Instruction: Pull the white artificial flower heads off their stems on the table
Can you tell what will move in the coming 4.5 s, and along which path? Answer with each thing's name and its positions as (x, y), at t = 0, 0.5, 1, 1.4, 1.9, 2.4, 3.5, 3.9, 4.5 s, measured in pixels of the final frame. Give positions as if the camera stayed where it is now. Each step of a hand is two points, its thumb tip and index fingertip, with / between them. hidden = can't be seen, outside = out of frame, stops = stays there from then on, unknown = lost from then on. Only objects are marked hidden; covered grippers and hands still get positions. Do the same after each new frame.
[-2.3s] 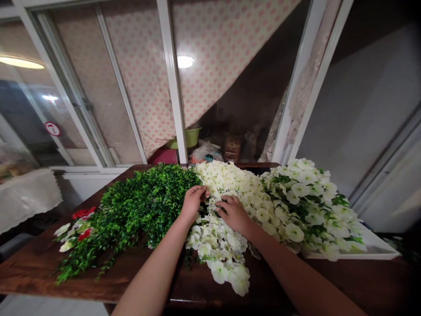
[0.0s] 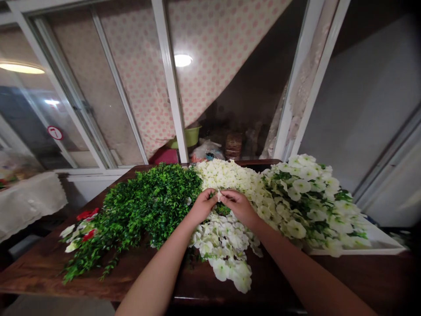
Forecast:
right hand: (221, 198)/(219, 193) (222, 198)/(220, 195) (225, 193)/(225, 194) (224, 204)/(223, 206) (224, 196)/(223, 198) stops

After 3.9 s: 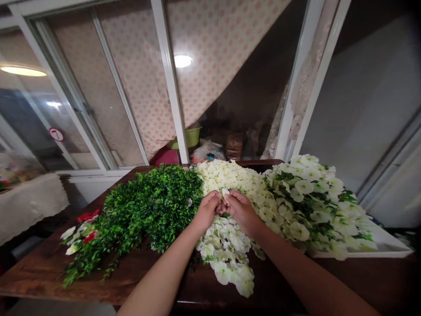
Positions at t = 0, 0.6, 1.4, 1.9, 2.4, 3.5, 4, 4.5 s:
white artificial flower head: (226, 192) (224, 193) (227, 192) (236, 187) (324, 149) (312, 156) stops
left hand: (222, 194)/(220, 204) (222, 195)/(223, 204) (222, 194)/(222, 202) (218, 191)/(221, 191) (214, 192)/(214, 191) (216, 195)/(216, 195) (207, 192)/(209, 190) (195, 185)/(196, 182)
right hand: (226, 195)/(227, 202) (225, 196)/(226, 202) (228, 195)/(229, 199) (238, 185)/(239, 189) (323, 155)/(325, 153) (300, 157)/(324, 150) (227, 193)/(224, 188) (218, 203)/(216, 203)

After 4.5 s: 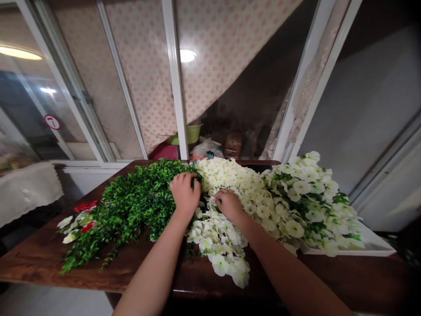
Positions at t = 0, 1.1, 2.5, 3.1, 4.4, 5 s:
white artificial flower head: hidden (224, 198) (224, 193) (222, 191) (220, 192) (224, 189)
left hand: (196, 180)/(197, 177) (187, 186)/(184, 178) (187, 180)/(184, 176) (214, 189)/(207, 193) (216, 189)/(210, 188) (222, 196)/(222, 199)
right hand: (217, 199)/(215, 199) (224, 201)/(221, 198) (223, 194)/(220, 194) (220, 192)/(221, 193) (221, 190)/(221, 191) (225, 188)/(226, 189)

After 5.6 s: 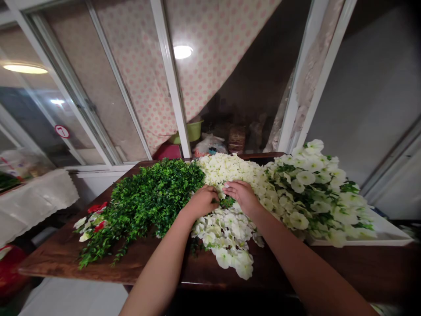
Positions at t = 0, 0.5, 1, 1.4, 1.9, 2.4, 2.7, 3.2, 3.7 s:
left hand: (219, 204)/(221, 203) (216, 187)/(216, 192) stops
right hand: (226, 183)/(229, 184) (220, 187)/(221, 189) (222, 188)/(222, 191) (221, 189)/(223, 192) (222, 189)/(223, 192) (220, 189)/(221, 192) stops

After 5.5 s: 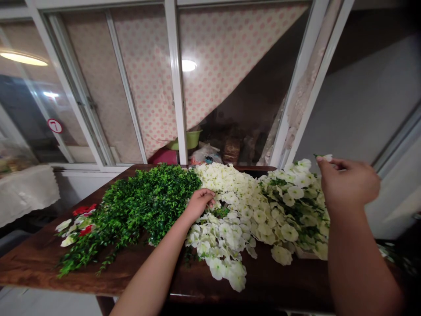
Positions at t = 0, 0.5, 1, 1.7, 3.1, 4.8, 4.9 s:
white artificial flower head: (326, 158) (316, 172) hidden hidden hidden hidden hidden
left hand: (215, 195)/(216, 197) (216, 197)/(216, 200) (217, 198)/(217, 201) (208, 201)/(209, 202) (209, 213)/(208, 215) unknown
right hand: (321, 159)/(332, 159) (305, 171)/(324, 171) unknown

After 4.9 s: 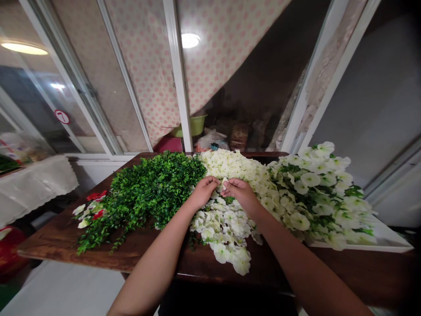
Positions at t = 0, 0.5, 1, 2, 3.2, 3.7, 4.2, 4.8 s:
white artificial flower head: (224, 183) (226, 182) (227, 181) (225, 181) (248, 171) (266, 166) hidden hidden
left hand: (218, 183)/(219, 187) (223, 182)/(220, 187) (224, 181)/(220, 186) (224, 183)/(219, 188) (214, 176)/(215, 177) (216, 179)/(217, 181) stops
right hand: (224, 183)/(224, 187) (227, 182)/(225, 186) (228, 182)/(227, 186) (225, 183)/(224, 187) (252, 167)/(253, 170) (271, 161)/(271, 162) (252, 168)/(252, 166) (238, 193)/(236, 193)

